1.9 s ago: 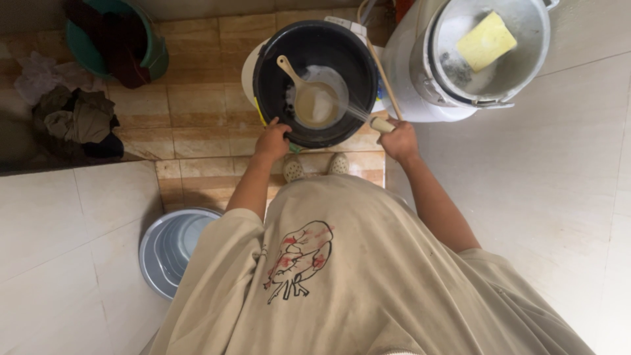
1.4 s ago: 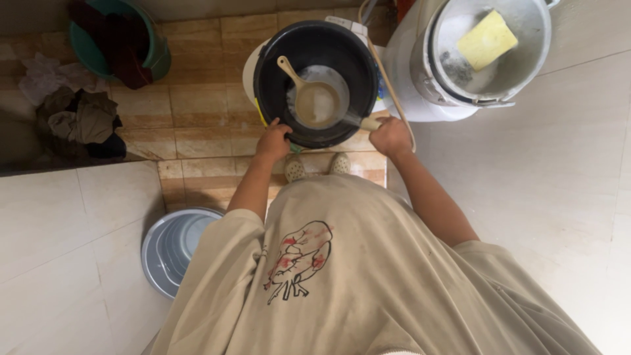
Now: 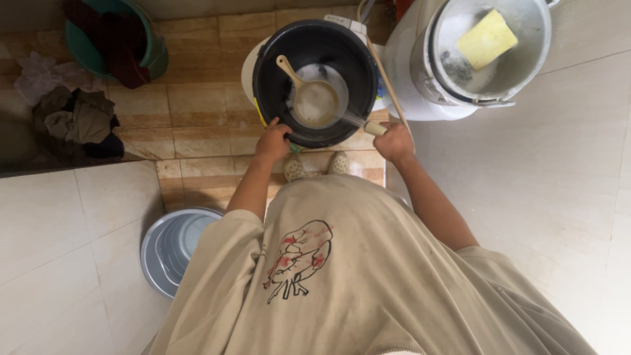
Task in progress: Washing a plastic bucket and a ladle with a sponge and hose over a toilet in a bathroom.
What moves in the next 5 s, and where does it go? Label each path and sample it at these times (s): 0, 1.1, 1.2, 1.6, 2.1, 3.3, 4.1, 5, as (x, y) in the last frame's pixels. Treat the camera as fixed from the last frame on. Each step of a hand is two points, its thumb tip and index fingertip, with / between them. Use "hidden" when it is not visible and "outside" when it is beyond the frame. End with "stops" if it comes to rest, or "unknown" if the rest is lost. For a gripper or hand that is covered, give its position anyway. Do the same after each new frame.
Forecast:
cream spray nozzle with hose: (376, 129) (382, 128) (386, 122) (391, 110) (381, 116) (373, 114) (363, 119) (369, 122)
right hand: (383, 136)/(381, 124) (379, 138)/(380, 126) (382, 136)/(382, 123) (395, 116)/(393, 108) (385, 121)/(384, 114) (379, 119)/(379, 112) (369, 120)/(379, 117) (375, 125)/(379, 120)

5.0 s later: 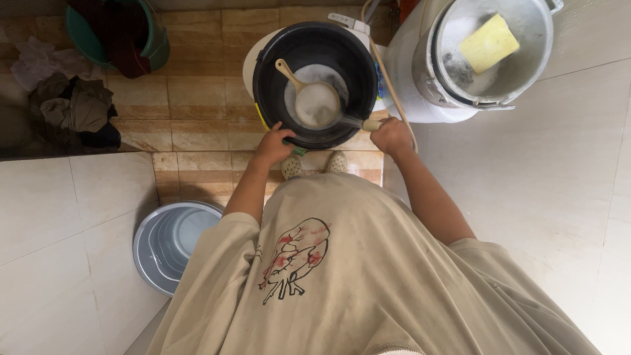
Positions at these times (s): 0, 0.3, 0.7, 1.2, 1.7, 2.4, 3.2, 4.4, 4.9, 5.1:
cream spray nozzle with hose: (372, 125) (372, 125) (372, 127) (382, 118) (390, 119) (374, 119) (383, 119) (382, 129) stops

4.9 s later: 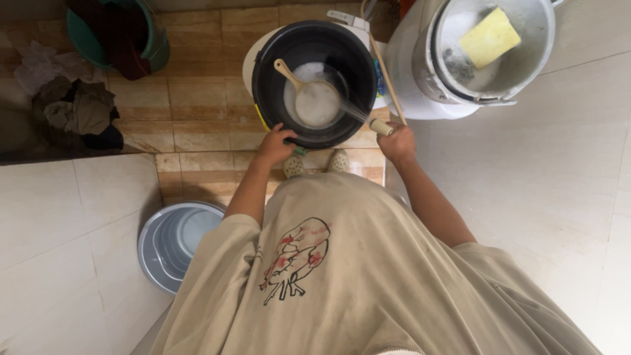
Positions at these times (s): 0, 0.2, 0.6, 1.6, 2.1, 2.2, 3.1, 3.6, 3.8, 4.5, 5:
right hand: (382, 133)/(383, 123) (382, 133)/(383, 124) (384, 130)/(382, 124) (387, 120)/(388, 113) (376, 136)/(377, 126) (379, 130)/(381, 121) (384, 126)/(386, 120) (378, 134)/(379, 125) (378, 127)/(378, 120) (384, 133)/(385, 127) (375, 124)/(377, 116)

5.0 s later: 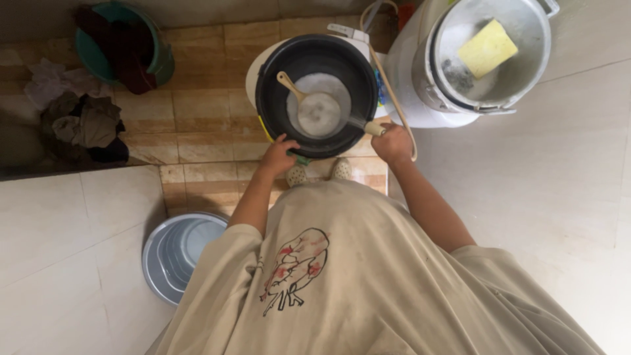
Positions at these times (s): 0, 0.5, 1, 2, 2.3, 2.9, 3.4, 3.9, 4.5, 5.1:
black plastic bucket: (317, 97) (318, 88) (313, 92) (313, 93) (312, 94) (315, 97) (315, 98) (315, 95) (315, 96) (314, 78)
beige plastic ladle: (314, 109) (314, 109) (314, 109) (314, 109) (314, 109) (320, 122) (316, 92) (320, 89) (329, 64) (310, 107)
cream spray nozzle with hose: (375, 129) (390, 133) (372, 140) hidden hidden hidden hidden hidden hidden hidden
left hand: (293, 157)/(299, 147) (294, 154)/(299, 139) (270, 127)/(259, 121) (268, 116)/(260, 109) (267, 115)/(259, 109) (269, 118)/(258, 111) (270, 119)/(257, 112) (269, 116)/(260, 110) (270, 115)/(261, 110) (270, 102)/(268, 102)
right hand: (377, 134)/(379, 125) (381, 136)/(386, 130) (367, 136)/(366, 132) (367, 138)/(375, 126) (318, 116)/(312, 109) (339, 113)/(343, 109) (322, 121)/(320, 105) (308, 115)/(305, 115) (304, 87)/(310, 83) (321, 131)/(328, 115)

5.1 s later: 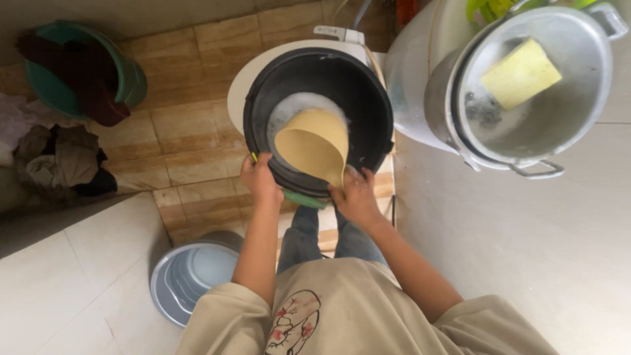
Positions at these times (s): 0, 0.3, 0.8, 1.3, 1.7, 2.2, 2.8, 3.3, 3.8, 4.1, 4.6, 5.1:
black plastic bucket: (317, 122) (291, 118) (265, 115) (259, 110) (268, 97) (281, 90) (272, 92) (312, 98) (294, 111) (294, 108) (286, 111) (288, 118)
beige plastic ladle: (314, 146) (335, 140) (312, 130) (320, 131) (345, 129) (357, 134) (334, 123) (309, 112) stops
cream spray nozzle with hose: hidden hidden hidden hidden hidden hidden hidden hidden hidden hidden (372, 137) (369, 219)
left hand: (268, 154)/(266, 154) (291, 131)/(283, 142) (278, 120)/(274, 126) (300, 122)/(291, 112) (337, 115)/(333, 99) (356, 134)/(354, 111) (331, 139)/(333, 116) (271, 144)/(260, 135) (267, 161)/(249, 151) (264, 153)/(250, 144) (260, 159)/(247, 153) (273, 182)/(273, 188)
right hand: (331, 187)/(338, 168) (330, 187)/(333, 172) (310, 177)/(317, 162) (308, 175)/(313, 170) (296, 177)/(300, 171) (302, 175)/(301, 173) (308, 182)/(307, 172) (313, 152)/(316, 125) (385, 138)/(387, 129) (375, 134)/(384, 120) (365, 140)/(368, 142) (390, 168)/(391, 153)

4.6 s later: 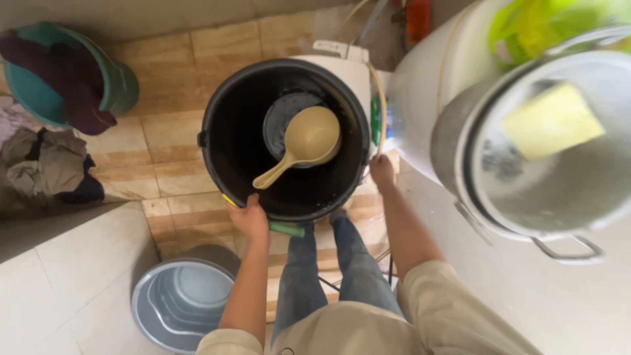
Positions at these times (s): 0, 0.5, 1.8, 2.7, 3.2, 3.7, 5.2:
black plastic bucket: (286, 141) (289, 150) (294, 193) (320, 183) (320, 183) (311, 179) (325, 187)
beige plastic ladle: (309, 140) (309, 140) (309, 140) (337, 156) (334, 173) (325, 196) (325, 196)
cream spray nozzle with hose: (381, 158) (377, 271) (406, 259) (386, 283) (411, 269) (427, 239) (390, 240)
left hand: (255, 194)/(240, 186) (270, 219)/(270, 223) (283, 266)/(267, 234) (327, 229)/(326, 222) (318, 213)/(319, 205) (305, 252)/(294, 246) (301, 253)/(271, 226)
right hand: (372, 161)/(375, 163) (405, 218)/(406, 199) (403, 262)/(406, 253) (395, 288)/(390, 280) (410, 273)/(409, 266) (425, 247)/(430, 237) (402, 252)/(399, 233)

